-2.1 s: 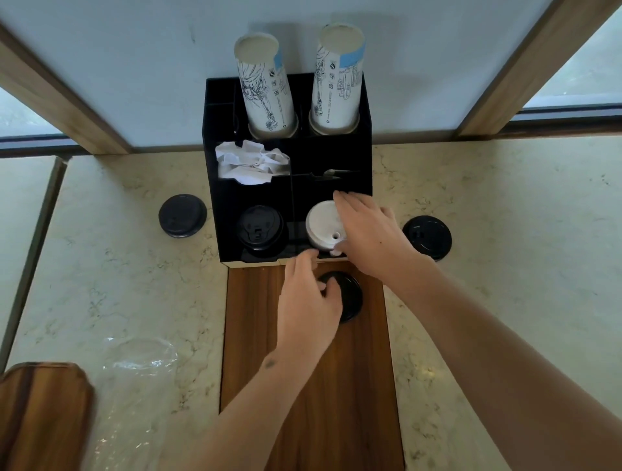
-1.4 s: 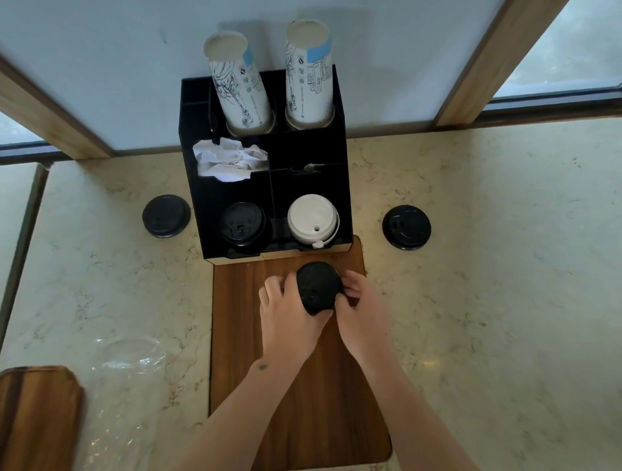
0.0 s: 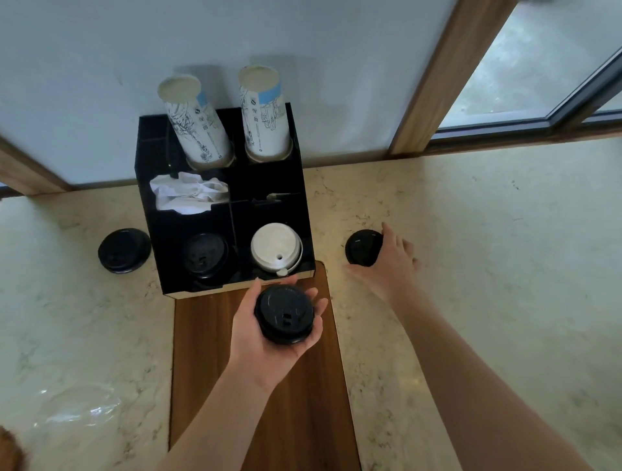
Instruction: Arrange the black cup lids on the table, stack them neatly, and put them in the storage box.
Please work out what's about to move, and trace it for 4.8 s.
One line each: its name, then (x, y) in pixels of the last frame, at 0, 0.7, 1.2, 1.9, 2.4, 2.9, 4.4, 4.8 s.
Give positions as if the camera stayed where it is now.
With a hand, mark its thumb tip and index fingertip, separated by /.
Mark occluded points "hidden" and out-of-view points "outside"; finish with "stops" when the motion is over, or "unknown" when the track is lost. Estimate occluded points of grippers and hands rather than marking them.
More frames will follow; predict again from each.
black cup lid: (285, 314) (226, 436) outside outside outside outside hidden hidden
black cup lid: (366, 249) (251, 387) outside outside (17, 415) (38, 353) outside hidden
black cup lid: (124, 251) (124, 251) (124, 251) (124, 251) (124, 251) (120, 251) outside outside
left hand: (268, 281)/(301, 281) (225, 345)/(277, 344) outside outside outside/(48, 362) (19, 329)/(52, 317) outside/(51, 406) (19, 458)/(54, 447)
right hand: (346, 264)/(384, 224) (240, 455)/(255, 310) outside/(162, 467) outside (76, 361)/(117, 294) (106, 271)/(123, 233) outside outside/(18, 427)

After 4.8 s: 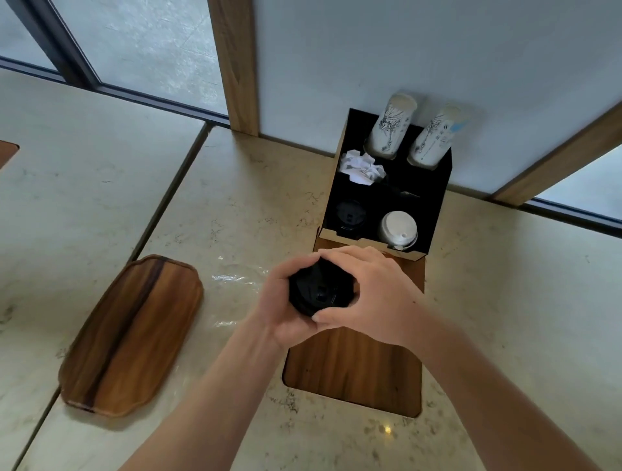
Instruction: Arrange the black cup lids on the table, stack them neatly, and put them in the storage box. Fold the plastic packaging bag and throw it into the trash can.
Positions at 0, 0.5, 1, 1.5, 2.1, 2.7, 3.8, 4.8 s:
black cup lid: (323, 286) (355, 264) (355, 215) (349, 209) (347, 211) (352, 211) stops
clear plastic packaging bag: (219, 316) (219, 316) (219, 316) (219, 316) (219, 316) (219, 316) (219, 316) (236, 336)
left hand: (323, 261)/(343, 263) (365, 255)/(375, 254) (341, 215)/(347, 221) (319, 187)/(332, 214) (323, 186)/(335, 212) (331, 183)/(336, 201) (293, 315)/(302, 308) (212, 405)/(214, 407)
right hand: (315, 311)/(316, 248) (343, 290)/(351, 237) (350, 237)/(357, 198) (345, 226)/(351, 198) (342, 230)/(351, 199) (373, 222)/(377, 212) (320, 313)/(321, 300) (236, 397)/(240, 404)

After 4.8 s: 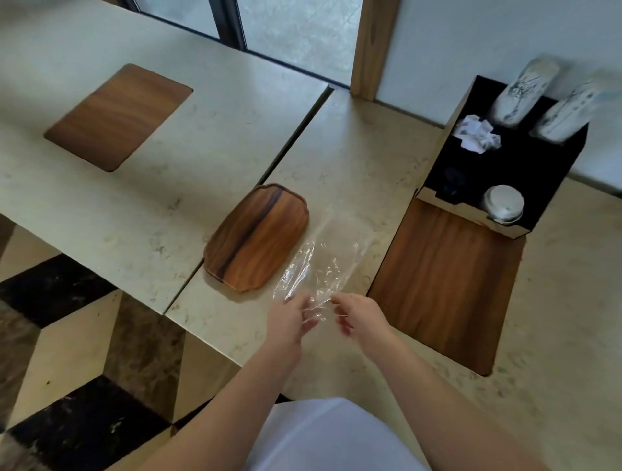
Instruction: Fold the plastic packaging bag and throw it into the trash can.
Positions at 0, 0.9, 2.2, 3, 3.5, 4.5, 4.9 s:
clear plastic packaging bag: (324, 267) (412, 271) (386, 337) (388, 348) (385, 347) (394, 337) (369, 338)
left hand: (311, 296)/(313, 298) (483, 214)/(470, 200) (411, 269)/(411, 276) (422, 289)/(431, 265) (424, 293)/(418, 263) (446, 249)/(440, 251) (416, 257)/(415, 242)
right hand: (330, 297)/(331, 305) (504, 237)/(489, 240) (446, 285)/(439, 290) (444, 299)/(456, 281) (428, 305)/(443, 282) (479, 269)/(475, 274) (444, 275)/(442, 274)

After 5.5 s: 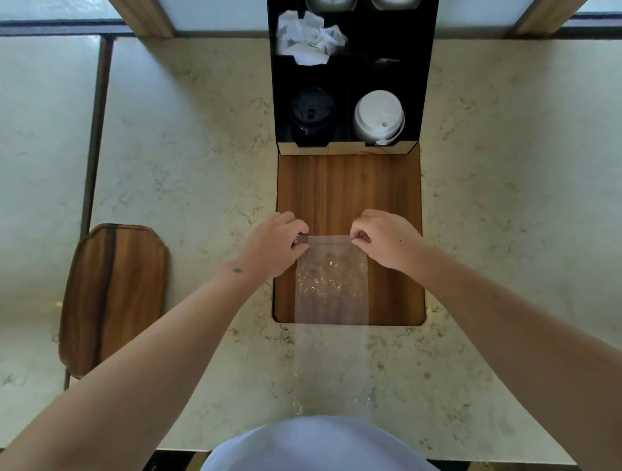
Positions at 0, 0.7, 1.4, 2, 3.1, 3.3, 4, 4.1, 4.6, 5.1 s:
clear plastic packaging bag: (332, 316) (350, 313) (356, 314) (352, 319) (350, 333) (348, 340) (346, 336) (346, 339) stops
left hand: (304, 239)/(302, 234) (307, 246)/(308, 245) (311, 246)/(307, 232) (310, 250)/(311, 254) (312, 268)/(319, 271) (301, 275)/(311, 275) (316, 268)/(318, 268) (313, 268)/(314, 272) (315, 279)/(311, 282) (323, 290)/(316, 292)
right hand: (357, 237)/(357, 240) (371, 242)/(364, 236) (360, 237)/(356, 219) (379, 246)/(376, 246) (377, 261)/(378, 267) (377, 272)/(372, 274) (368, 273)/(369, 272) (373, 270)/(377, 277) (371, 286)/(382, 297) (364, 290)/(371, 296)

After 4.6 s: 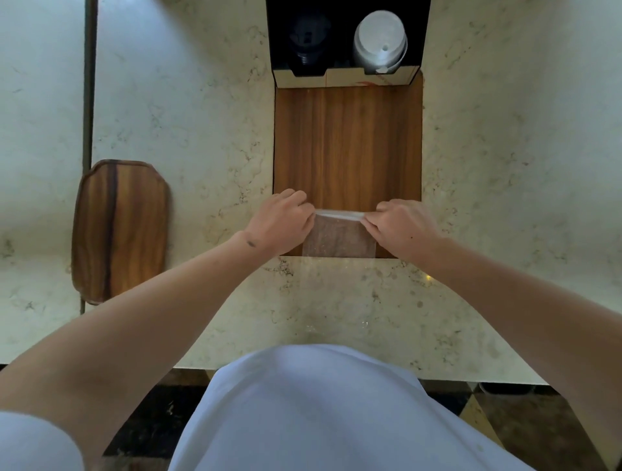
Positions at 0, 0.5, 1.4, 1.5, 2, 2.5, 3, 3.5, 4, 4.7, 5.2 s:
clear plastic packaging bag: (339, 272) (340, 272) (334, 267) (333, 268) (333, 270) (332, 276) (334, 275) (331, 280) (328, 283) (327, 290) (325, 295)
left hand: (312, 210)/(309, 215) (320, 221)/(314, 225) (298, 220)/(308, 220) (305, 224)/(309, 223) (309, 220)/(311, 220) (288, 232)/(304, 233) (306, 244)/(305, 245) (303, 241)/(304, 244) (302, 256)/(303, 252) (290, 254)/(295, 260) (290, 268)/(287, 279)
right hand: (367, 216)/(379, 229) (361, 222)/(368, 229) (369, 229)/(366, 230) (362, 231)/(365, 235) (362, 227)/(362, 229) (368, 233)/(368, 238) (359, 240)/(362, 244) (364, 244)/(366, 245) (357, 259)/(360, 259) (362, 262)/(361, 267) (361, 275)/(361, 276)

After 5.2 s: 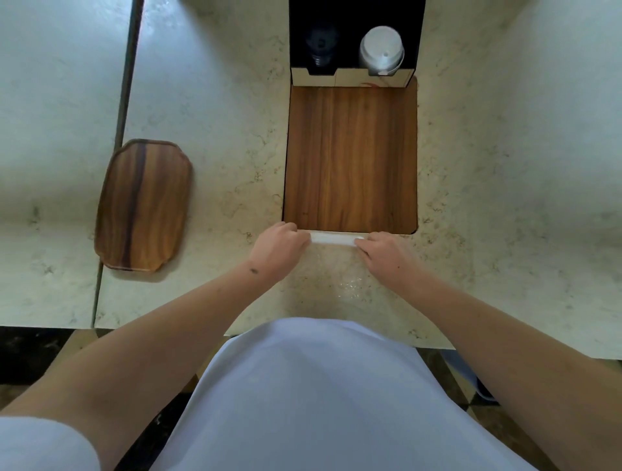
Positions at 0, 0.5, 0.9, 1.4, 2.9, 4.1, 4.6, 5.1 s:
clear plastic packaging bag: (330, 264) (330, 264) (329, 264) (329, 266) (329, 275) (329, 282) stops
left hand: (300, 236)/(296, 248) (296, 235)/(308, 226) (300, 234)/(306, 236) (309, 247)/(300, 254) (300, 262)/(300, 261) (300, 273)/(303, 273) (309, 275)/(302, 279) (305, 277)/(306, 278)
right hand: (363, 247)/(363, 250) (354, 244)/(356, 232) (361, 240)/(357, 241) (353, 250)/(355, 248) (360, 265)/(359, 266) (351, 281)/(352, 278) (347, 289)/(350, 279) (348, 283)/(351, 282)

